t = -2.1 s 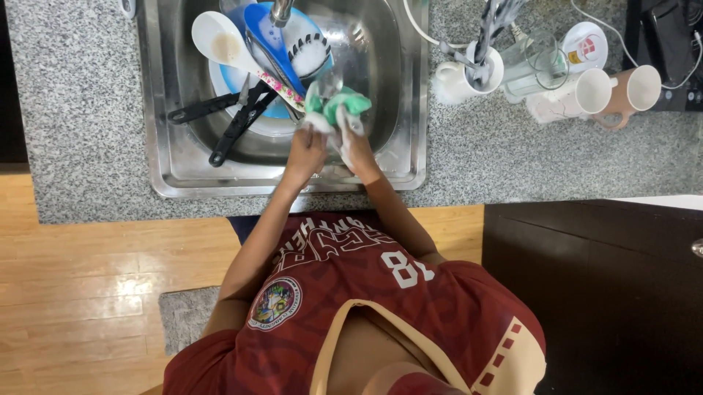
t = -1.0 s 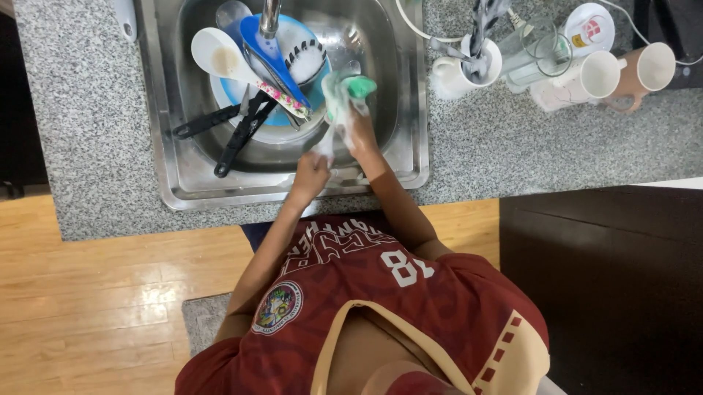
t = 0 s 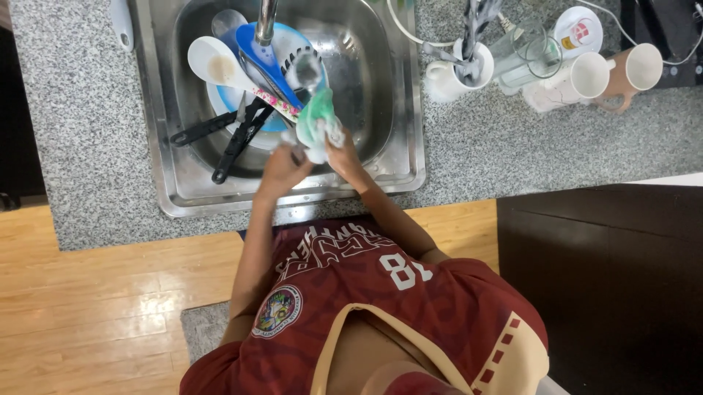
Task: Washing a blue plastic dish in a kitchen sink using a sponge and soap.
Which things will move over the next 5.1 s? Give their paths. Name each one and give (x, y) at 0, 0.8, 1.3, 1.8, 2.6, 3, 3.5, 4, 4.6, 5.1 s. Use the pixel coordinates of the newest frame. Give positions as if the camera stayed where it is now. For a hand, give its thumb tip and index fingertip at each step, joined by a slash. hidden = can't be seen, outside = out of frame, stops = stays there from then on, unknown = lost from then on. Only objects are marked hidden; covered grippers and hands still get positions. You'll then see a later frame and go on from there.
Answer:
green soapy sponge: (317, 115) (335, 123) (340, 110) (333, 109) (357, 106) (325, 148) (379, 136) (360, 129) (368, 123) (359, 117)
metal spoon: (308, 79) (239, 82) (320, 134) (317, 136) (327, 125) (285, 89) (335, 107) (305, 100) (309, 101) (315, 93)
left hand: (315, 155)/(309, 158) (259, 107)/(276, 112) (326, 148)/(323, 147) (321, 147)/(323, 147) (319, 143)/(323, 148) (310, 104)/(307, 99) (346, 112)/(354, 102) (308, 109)/(307, 102) (291, 97)/(286, 95) (294, 99)/(292, 98)
right hand: (310, 129)/(321, 117) (320, 140)/(330, 130) (322, 121)/(332, 108) (313, 127)/(326, 104) (352, 105)/(361, 108) (319, 164)/(326, 144) (359, 155)/(371, 128) (348, 143)/(357, 124) (353, 135)/(362, 121) (347, 135)/(347, 116)

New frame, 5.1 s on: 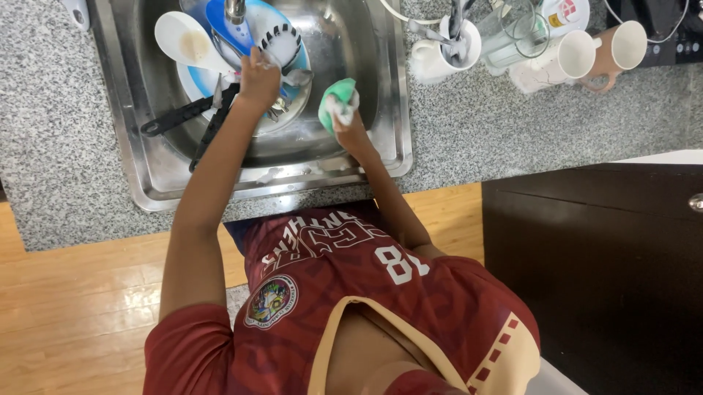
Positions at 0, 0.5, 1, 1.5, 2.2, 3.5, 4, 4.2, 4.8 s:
green soapy sponge: (338, 101) (332, 96) (299, 71) (281, 93) (303, 77) (323, 74) (353, 57) (303, 92) (305, 107)
metal spoon: (291, 77) (304, 72) (287, 98) (288, 102) (290, 109) (311, 106) (322, 87) (314, 68) (283, 73)
left hand: (269, 83)/(266, 82) (282, 85)/(282, 88) (286, 119)/(290, 118) (283, 120)/(284, 120) (295, 118)/(289, 109) (299, 134)/(303, 124) (300, 131)/(297, 124) (303, 125)/(295, 118) (269, 80)/(283, 74)
right hand: (327, 121)/(326, 101) (332, 101)/(331, 94) (300, 84)/(313, 56) (283, 95)/(283, 77) (319, 65)/(323, 74) (319, 80)/(331, 59) (326, 65)/(349, 48) (301, 89)/(317, 88) (282, 97)/(268, 82)

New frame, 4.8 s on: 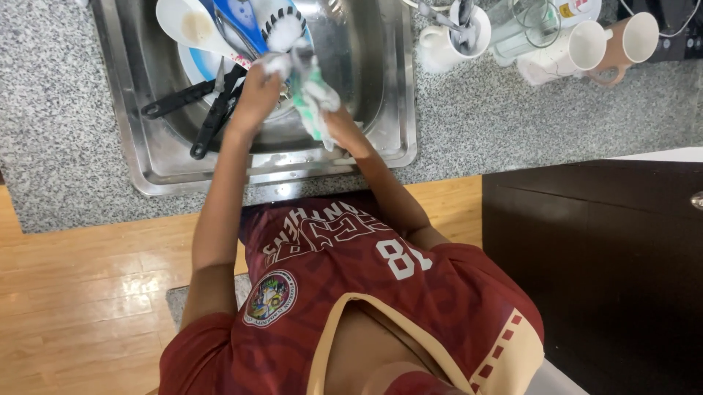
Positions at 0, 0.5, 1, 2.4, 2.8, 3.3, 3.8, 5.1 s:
green soapy sponge: (314, 101) (325, 114) (426, 87) (554, 49) (507, 36) (484, 15) (495, 45) (347, 98)
metal spoon: (294, 66) (296, 76) (376, 72) hidden hidden hidden hidden hidden
blue plastic serving spoon: (242, 22) (242, 22) (242, 22) (242, 22) (242, 22) (242, 22) (242, 22) (216, 14)
left hand: (280, 73)/(294, 67) (272, 48)/(284, 38) (318, 70)/(331, 58) (358, 103)/(362, 97) (303, 94)/(308, 90) (269, 94)/(277, 91) (257, 74)/(267, 64) (205, 18)/(200, 28)
right hand: (291, 90)/(277, 74) (324, 114)/(311, 102) (421, 98)/(425, 70) (551, 31)/(609, 34) (505, 18)/(540, 0) (473, 2)/outside (493, 39)/(531, 22) (347, 116)/(349, 106)

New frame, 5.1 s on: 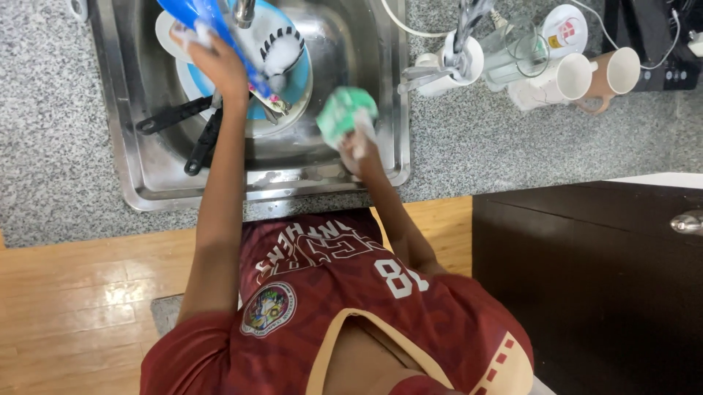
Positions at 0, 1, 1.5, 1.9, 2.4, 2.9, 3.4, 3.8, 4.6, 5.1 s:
green soapy sponge: (345, 114) outside (279, 82) (291, 82) (289, 91) (302, 101) (304, 106) (301, 105) (306, 103) (309, 110)
blue plastic serving spoon: (220, 31) (279, 67) (272, 58) (282, 62) (283, 66) (296, 67) (293, 73) (290, 64) (297, 58) (295, 65)
left hand: (207, 32)/(202, 40) (287, 92)/(271, 74) (280, 104)/(284, 101) (284, 109)/(291, 109) (277, 102)/(287, 110) (282, 91)/(291, 97) (284, 97)/(295, 100) (279, 91)/(282, 76) (284, 92)/(292, 71) (282, 87)/(284, 70)
right hand: (344, 132)/(347, 122) outside (279, 108)/(286, 85) (284, 117)/(292, 94) (292, 132)/(299, 112) (294, 113)/(293, 97) (299, 113)/(287, 96) (297, 117)/(286, 102) (297, 112)/(296, 93) (308, 120)/(293, 97)

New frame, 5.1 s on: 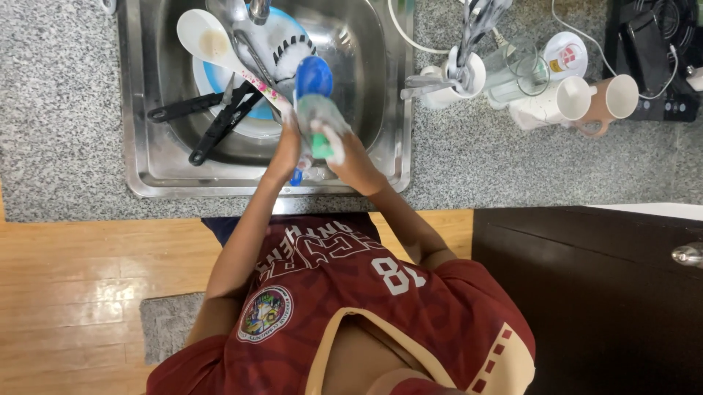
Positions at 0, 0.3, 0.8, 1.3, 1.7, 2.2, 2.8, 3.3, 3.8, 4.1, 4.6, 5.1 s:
green soapy sponge: (321, 129) (330, 94) (298, 139) (304, 148) (326, 148) (311, 128) (299, 95) (345, 72) (344, 74) (342, 74) (304, 122) (309, 97)
blue plastic serving spoon: (312, 88) (313, 108) (275, 69) (275, 58) (295, 66) (315, 76) (296, 134) (319, 96) (318, 97) (326, 108) (339, 100) (312, 120)
left hand: (297, 106)/(299, 90) (314, 110)/(312, 98) (267, 89)/(300, 80) (266, 93)/(289, 77) (295, 97)/(301, 100) (319, 130)/(314, 110) (297, 144)/(299, 138) (309, 128)/(314, 128) (304, 140)/(308, 148) (298, 142)/(307, 137) (292, 156)/(295, 160) (309, 141)/(298, 159)
right hand: (319, 139)/(307, 117) (326, 117)/(321, 85) (303, 150)/(291, 133) (293, 168)/(295, 142) (324, 154)/(326, 124) (309, 144)/(310, 116) (300, 115)/(300, 93) (349, 77)/(332, 82) (349, 89)/(360, 63) (364, 80)/(377, 61) (302, 132)/(296, 120) (320, 74)/(328, 83)

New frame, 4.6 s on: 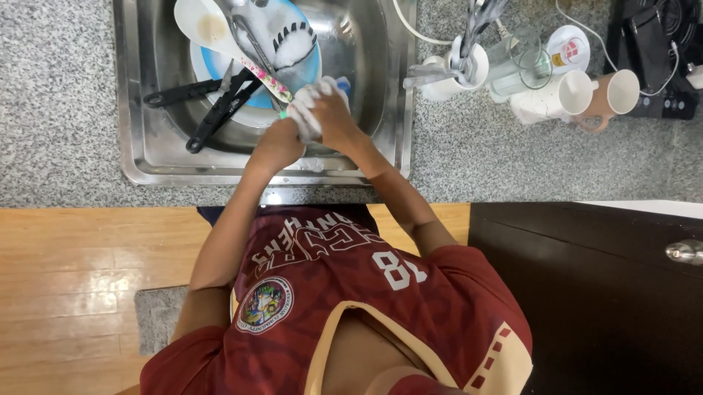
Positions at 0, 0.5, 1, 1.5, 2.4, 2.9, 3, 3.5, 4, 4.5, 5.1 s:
green soapy sponge: (305, 110) (311, 85) (330, 56) (332, 59) (309, 107) (314, 121) (303, 108) (314, 135) (303, 124) (315, 126) (351, 109)
blue plastic serving spoon: (341, 88) (313, 107) (307, 79) (309, 81) (261, 54) (261, 54) (268, 55) (262, 57) (259, 56) (281, 54) (318, 61)
left hand: (292, 143)/(295, 148) (310, 129)/(298, 147) (299, 127)/(311, 124) (309, 125)/(308, 112) (274, 82)/(294, 70) (268, 83)/(295, 73) (273, 91)/(295, 80) (281, 94)/(284, 78) (285, 110)/(308, 102) (317, 123)/(316, 107) (309, 121)/(307, 102)
right hand: (303, 120)/(297, 107) (322, 61)/(330, 71) (335, 77)/(330, 73) (332, 70)/(334, 63) (308, 129)/(311, 125) (314, 130)/(320, 127) (305, 122)/(310, 113) (314, 137)/(314, 140) (299, 128)/(299, 119) (309, 132)/(315, 127) (353, 109)/(363, 99)

